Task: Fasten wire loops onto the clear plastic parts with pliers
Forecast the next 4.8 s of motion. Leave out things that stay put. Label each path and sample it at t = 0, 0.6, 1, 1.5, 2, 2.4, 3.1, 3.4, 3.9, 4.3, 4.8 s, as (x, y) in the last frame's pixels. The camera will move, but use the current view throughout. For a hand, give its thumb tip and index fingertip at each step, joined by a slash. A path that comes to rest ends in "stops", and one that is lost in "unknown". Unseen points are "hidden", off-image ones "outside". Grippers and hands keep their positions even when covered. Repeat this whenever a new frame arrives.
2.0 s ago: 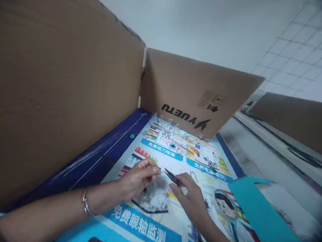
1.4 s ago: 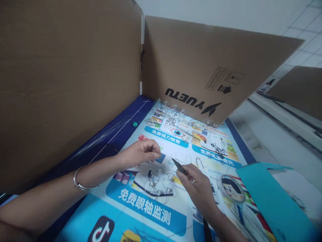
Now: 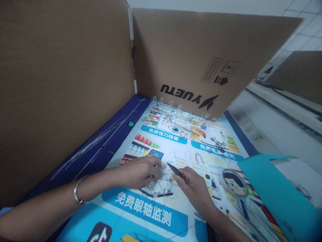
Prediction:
needle-nose pliers: (178, 173) (178, 173) (175, 177) (172, 177) (170, 178) (170, 180) (167, 181) (166, 179) (165, 179) (169, 176) (169, 175)
left hand: (151, 178)/(156, 183) (159, 170)/(156, 176) (162, 168)/(159, 173) (162, 168)/(155, 174) (162, 168)/(154, 175) (162, 169)/(153, 175) (162, 171)/(154, 176) (161, 169)/(155, 175) (160, 169)/(156, 175) (160, 172)/(160, 177) (158, 177)/(160, 179)
right hand: (176, 175)/(178, 180) (176, 176)/(178, 178) (175, 181)/(175, 177) (173, 181)/(173, 178) (174, 180)/(173, 177) (179, 181)/(174, 176) (177, 180)/(177, 183) (174, 179)/(176, 183) (174, 178)/(176, 182) (176, 172)/(179, 176) (175, 174)/(179, 177)

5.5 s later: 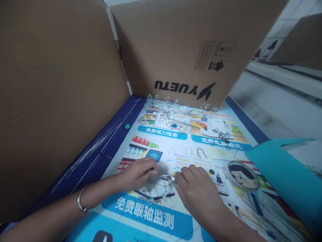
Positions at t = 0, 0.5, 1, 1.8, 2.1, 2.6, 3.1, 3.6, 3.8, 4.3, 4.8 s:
right hand: (176, 180)/(179, 182) (176, 181)/(176, 179) (174, 184)/(176, 183) (176, 187)/(177, 184) (174, 185)/(178, 184) (173, 186)/(176, 184) (179, 187)/(177, 186) (182, 191)/(177, 188) stops

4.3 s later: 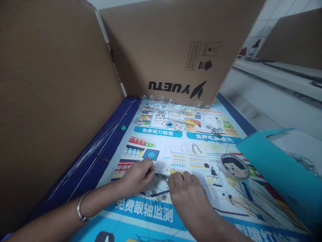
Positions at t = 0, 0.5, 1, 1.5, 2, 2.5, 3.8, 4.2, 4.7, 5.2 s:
left hand: (151, 171)/(151, 174) (153, 169)/(153, 173) (152, 169)/(153, 169) (153, 167)/(152, 169) (152, 166)/(155, 162) (152, 167)/(151, 170) (152, 166)/(152, 170) (151, 165)/(151, 169) stops
right hand: (180, 187)/(174, 185) (180, 186)/(175, 184) (182, 187)/(176, 184) (180, 183)/(175, 180) (175, 179)/(172, 176) (171, 181)/(172, 179) (172, 178)/(173, 179) (175, 177)/(172, 175) (172, 178)/(169, 176) (174, 176)/(172, 176)

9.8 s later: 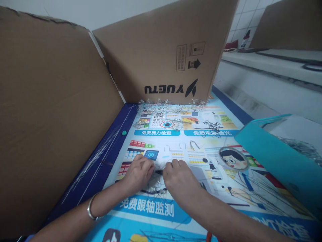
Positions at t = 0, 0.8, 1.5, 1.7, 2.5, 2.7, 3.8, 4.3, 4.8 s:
left hand: (152, 165)/(152, 170) (153, 168)/(154, 171) (153, 169)/(152, 174) (153, 171)/(151, 177) (152, 173)/(152, 176) stops

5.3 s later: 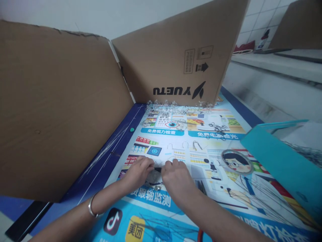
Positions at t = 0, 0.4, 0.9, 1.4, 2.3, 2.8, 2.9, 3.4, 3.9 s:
needle-nose pliers: (159, 169) (159, 170) (161, 158) (162, 150) (159, 153) stops
wire ring with clear plastic beads: (154, 178) (154, 179) (155, 168) (155, 160) (155, 165) stops
left hand: (151, 167)/(152, 168) (150, 169)/(152, 171) (154, 154)/(155, 156) (151, 151)/(151, 152) (157, 153)/(153, 152) (152, 150)/(149, 149) (152, 151)/(150, 150) (153, 152)/(153, 152) (154, 150)/(153, 151)
right hand: (168, 173)/(166, 173) (166, 174)/(165, 174) (170, 160)/(168, 161) (172, 152)/(170, 154) (167, 155)/(165, 157) (173, 155)/(171, 157) (173, 156)/(171, 157) (171, 156)/(170, 157) (170, 156)/(168, 157)

